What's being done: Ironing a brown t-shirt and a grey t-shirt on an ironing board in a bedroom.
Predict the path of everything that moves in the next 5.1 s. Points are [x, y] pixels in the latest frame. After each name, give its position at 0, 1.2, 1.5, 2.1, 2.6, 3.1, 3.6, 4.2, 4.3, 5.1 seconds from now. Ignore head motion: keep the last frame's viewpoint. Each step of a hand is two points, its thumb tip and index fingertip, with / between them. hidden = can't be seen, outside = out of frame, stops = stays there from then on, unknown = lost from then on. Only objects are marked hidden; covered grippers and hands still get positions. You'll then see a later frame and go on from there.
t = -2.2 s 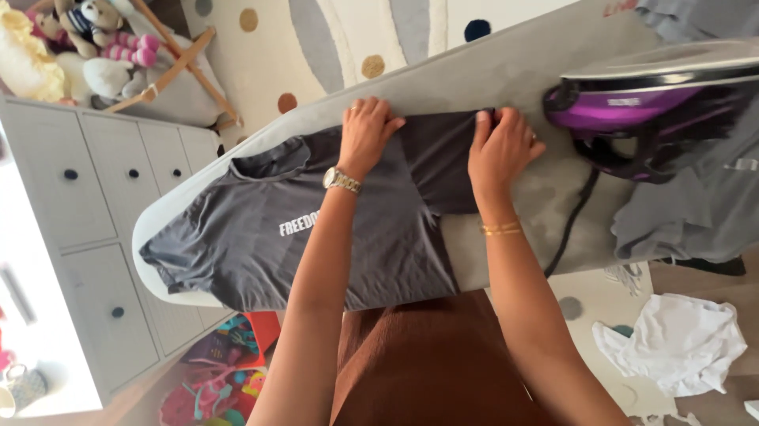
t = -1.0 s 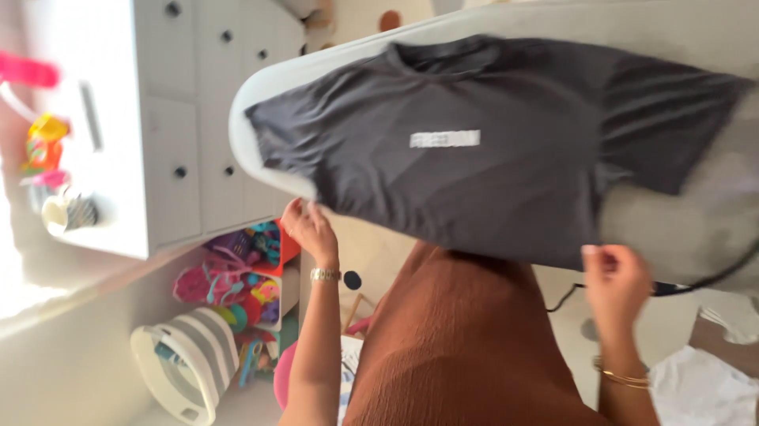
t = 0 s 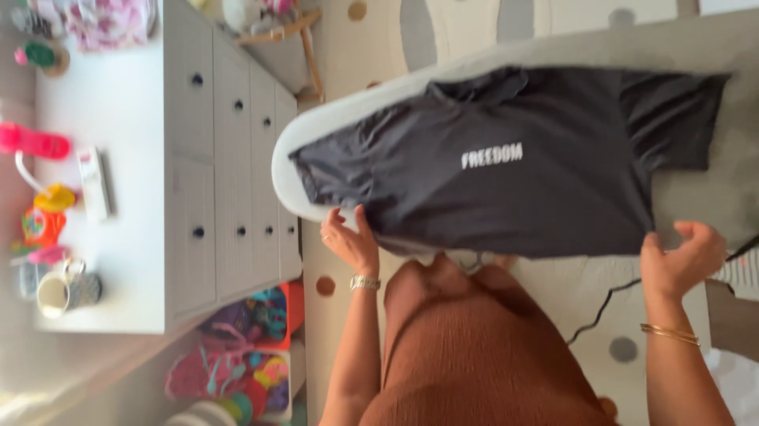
dark grey FREEDOM t-shirt: [500, 172] [529, 138] [526, 144] [537, 147] [549, 144] [520, 155] [526, 146] [519, 148] [524, 147] [507, 163]
purple and black steam iron: outside outside outside outside outside [682, 198] [685, 168] [664, 150] [672, 153] [589, 266]
left hand: [360, 201]/[337, 205] [564, 70]/[561, 57] [695, 100]/[681, 88] [704, 144]/[697, 144] [643, 64]/[642, 46] [636, 56]/[622, 53] [667, 138]/[659, 124] [651, 172]/[668, 160] [655, 171]/[673, 156] [636, 66]/[620, 56]
right hand: [660, 236]/[681, 232] outside outside outside outside outside/[751, 153] outside/[749, 116] [743, 73]/[744, 106] [749, 74]/[749, 106] [650, 229]/[671, 199]

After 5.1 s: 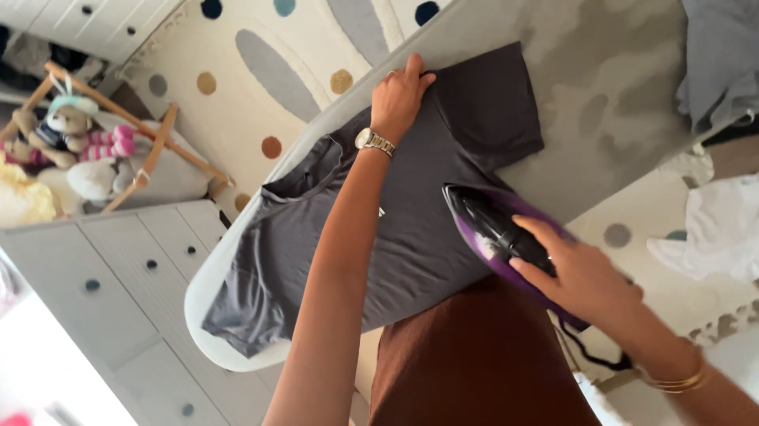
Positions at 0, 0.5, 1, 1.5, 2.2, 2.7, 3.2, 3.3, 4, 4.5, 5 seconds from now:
purple and black steam iron: [516, 251] [496, 249] [457, 187] [458, 178] [454, 171] [505, 241] [446, 201] [431, 188] [511, 252] [446, 205] [379, 217]
left hand: [434, 74]/[416, 72] [431, 77]/[410, 71] [423, 76]/[408, 67] [385, 100]/[371, 98] [356, 119]/[345, 118] [346, 133]/[330, 130] [340, 123]/[329, 121] [338, 124]/[327, 123] [276, 196]/[261, 201] [267, 197]/[252, 211] [261, 198]/[247, 209]
right hand: [513, 266]/[520, 217] [483, 242]/[506, 206] [435, 178]/[456, 144] [459, 172]/[445, 131] [432, 167]/[431, 123] [480, 243]/[487, 199] [412, 208]/[409, 168] [393, 192]/[389, 152] [489, 276]/[481, 236] [399, 230]/[383, 193] [312, 255]/[294, 224]

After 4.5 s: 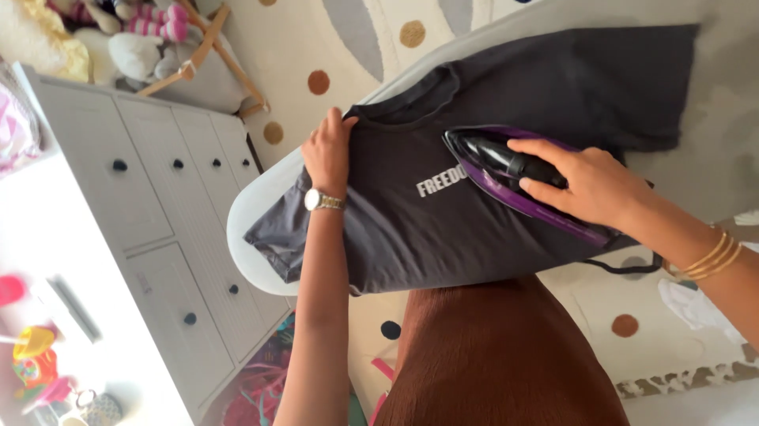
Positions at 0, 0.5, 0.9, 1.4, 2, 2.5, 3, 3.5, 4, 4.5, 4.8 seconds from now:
dark grey FREEDOM t-shirt: [463, 187] [460, 171] [460, 171] [463, 183] [463, 181] [451, 184] [461, 183] [464, 179] [447, 191] [422, 202] [438, 191]
purple and black steam iron: [534, 180] [431, 175] [401, 172] [584, 235] [539, 237] [467, 248] [579, 251] [608, 252] [433, 284] [439, 280] [447, 270]
left hand: [354, 116]/[334, 127] [348, 115]/[329, 122] [306, 150]/[298, 159] [328, 266]/[324, 285] [328, 270]/[333, 277] [318, 275]/[324, 280] [321, 274]/[327, 281] [319, 273]/[327, 281] [318, 273]/[324, 285] [293, 194]/[274, 189] [348, 131]/[327, 131]
right hand: [524, 183]/[515, 138] [416, 185]/[403, 146] [380, 175]/[367, 138] [587, 242]/[582, 197] [540, 243]/[520, 204] [466, 267]/[437, 235] [581, 268]/[562, 225] [612, 264]/[596, 220] [430, 312]/[394, 278] [440, 294]/[422, 253] [444, 273]/[452, 234]

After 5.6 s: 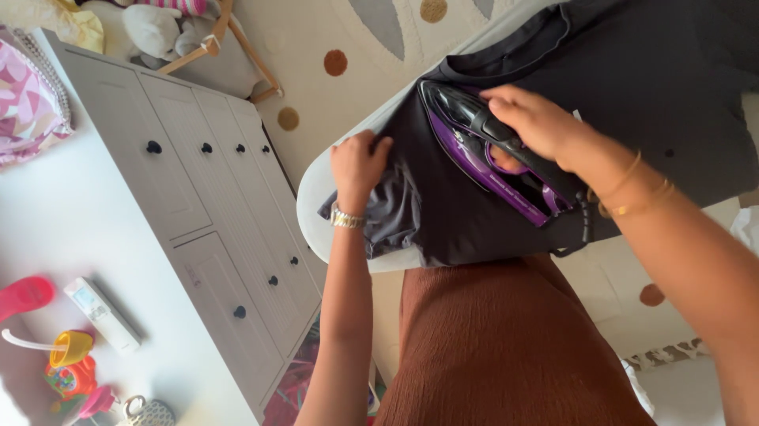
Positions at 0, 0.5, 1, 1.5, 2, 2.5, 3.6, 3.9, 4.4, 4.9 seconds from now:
dark grey FREEDOM t-shirt: [551, 142] [557, 148] [571, 153] [568, 153] [580, 157] [531, 181] [497, 186] [494, 181] [499, 184] [531, 192]
purple and black steam iron: [498, 151] [475, 173] [562, 233] [744, 213] [726, 203] [450, 165] [385, 213] [380, 230] [364, 194] [463, 114]
left hand: [394, 140]/[373, 154] [360, 128]/[355, 154] [364, 132]/[357, 155] [359, 135]/[350, 155] [355, 207]/[331, 205] [321, 216]/[309, 232] [379, 287]/[378, 279] [379, 285]/[381, 286] [379, 286]/[379, 280] [389, 284]/[379, 283]
right hand: [496, 99]/[484, 95] [449, 153]/[435, 142] [530, 237]/[510, 219] outside/[724, 179] [755, 184]/[718, 166] [430, 170]/[411, 161] [357, 236]/[350, 228] [349, 260]/[343, 248] [315, 189]/[325, 195] [439, 72]/[428, 86]

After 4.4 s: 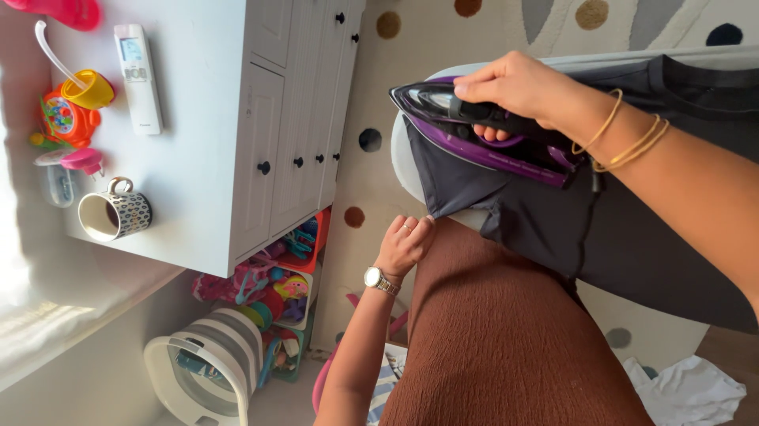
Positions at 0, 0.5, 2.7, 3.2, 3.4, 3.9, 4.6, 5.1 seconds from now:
dark grey FREEDOM t-shirt: [640, 199] [664, 224] outside [726, 190] [712, 190] [744, 193] [706, 205] outside
purple and black steam iron: [489, 128] [618, 97] hidden outside stops
left hand: [425, 224]/[431, 218] [434, 228]/[430, 221] outside [576, 96]/[538, 121] [538, 77]/[523, 102] [536, 63]/[510, 68] [521, 262]/[499, 260] outside
right hand: [460, 88]/[454, 103] [702, 45]/[656, 57] outside outside outside outside outside outside

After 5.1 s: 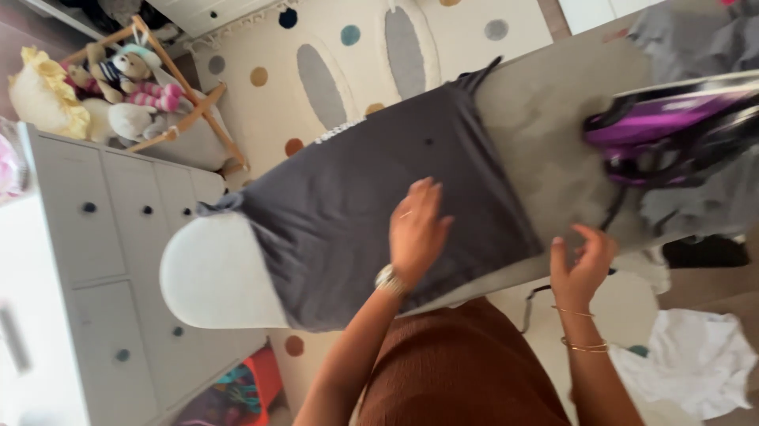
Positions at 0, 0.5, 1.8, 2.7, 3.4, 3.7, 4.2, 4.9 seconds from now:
purple and black steam iron: [674, 136] [664, 94] [538, 190] [511, 228] [472, 240] [424, 209] [442, 268] [503, 248]
left hand: [445, 221]/[433, 190] [541, 218]/[514, 178] [294, 298]/[292, 319] [284, 310]/[290, 325] [281, 309]/[286, 324] [279, 313]/[285, 327] stops
right hand: [559, 239]/[580, 227] [661, 138]/[678, 125] [510, 177]/[510, 183] [469, 243]/[467, 232] [420, 241]/[418, 234] [364, 206]/[370, 212] [385, 310]/[388, 295] [455, 270]/[452, 254]

